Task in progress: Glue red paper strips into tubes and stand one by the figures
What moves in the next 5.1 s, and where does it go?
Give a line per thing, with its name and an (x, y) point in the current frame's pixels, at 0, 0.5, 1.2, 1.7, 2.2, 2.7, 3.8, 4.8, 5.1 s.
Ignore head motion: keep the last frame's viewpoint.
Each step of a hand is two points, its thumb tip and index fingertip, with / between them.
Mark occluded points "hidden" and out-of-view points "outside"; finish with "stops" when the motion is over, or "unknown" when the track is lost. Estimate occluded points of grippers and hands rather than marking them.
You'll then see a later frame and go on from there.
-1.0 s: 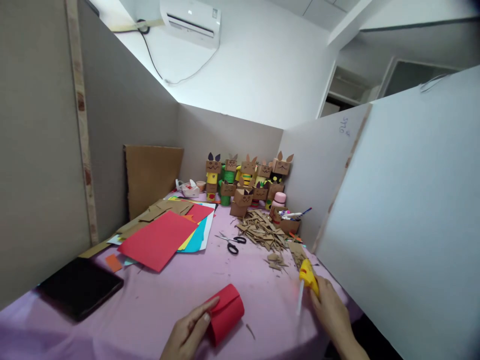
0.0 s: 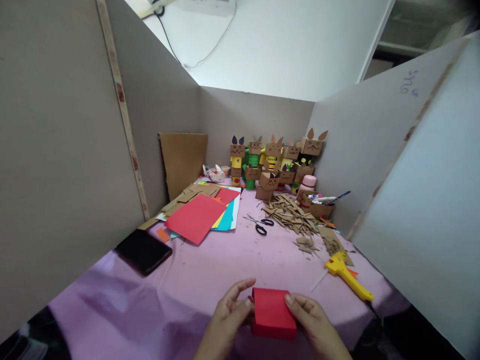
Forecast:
red paper tube: (273, 312) (272, 309) (273, 294) (264, 290) (270, 272) (277, 271) (262, 288) (261, 277) (261, 266)
left hand: (253, 298)/(255, 283) (266, 310)/(248, 273) (257, 292)/(244, 261) (249, 311)/(261, 316) (248, 263)/(256, 270) (251, 263)/(255, 262) (243, 310)/(270, 303) (258, 280)/(262, 290) (259, 266)/(268, 272)
right hand: (285, 295)/(275, 310) (283, 298)/(274, 315) (277, 296)/(263, 289) (271, 327)/(257, 295) (281, 279)/(267, 292) (291, 265)/(281, 265) (274, 325)/(258, 291) (286, 281)/(276, 281) (275, 288)/(271, 277)

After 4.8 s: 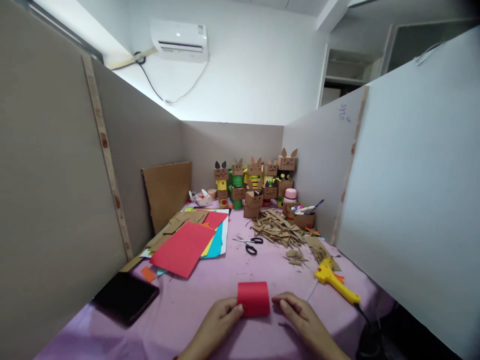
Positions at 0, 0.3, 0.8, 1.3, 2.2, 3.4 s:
red paper tube: (253, 299) (252, 288) (259, 282) (262, 279) (264, 278) (263, 294)
left hand: (250, 303)/(256, 314) (249, 288)/(260, 293) (239, 291)/(245, 290) (247, 337)/(251, 331) (255, 349)/(263, 345) (233, 285)/(238, 300)
right hand: (278, 299)/(269, 301) (269, 309)/(264, 298) (270, 284)/(275, 301) (273, 282)/(276, 299) (276, 279)/(277, 298) (277, 289)/(281, 302)

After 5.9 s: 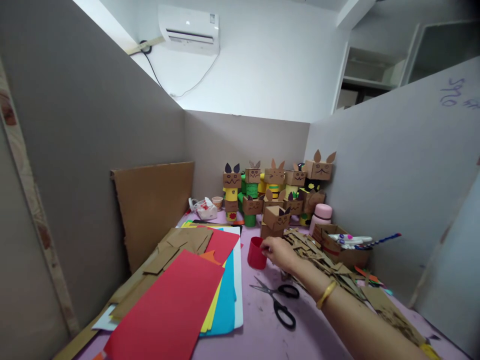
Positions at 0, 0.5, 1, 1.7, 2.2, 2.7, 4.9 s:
yellow hot glue gun: (430, 351) (430, 351) (430, 351) (430, 351) outside outside outside
right hand: (260, 250)/(261, 248) (270, 274)/(270, 279) outside outside outside outside outside

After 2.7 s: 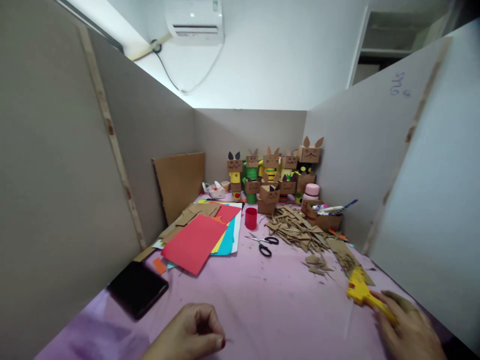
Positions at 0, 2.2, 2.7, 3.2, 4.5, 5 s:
large red paper sheet: (194, 243) hidden hidden hidden (266, 331) (269, 313)
right hand: (376, 308)/(369, 294) (235, 338)/(231, 296) (261, 323)/(253, 287) (281, 323)/(271, 286) (309, 359)/(293, 334) unknown

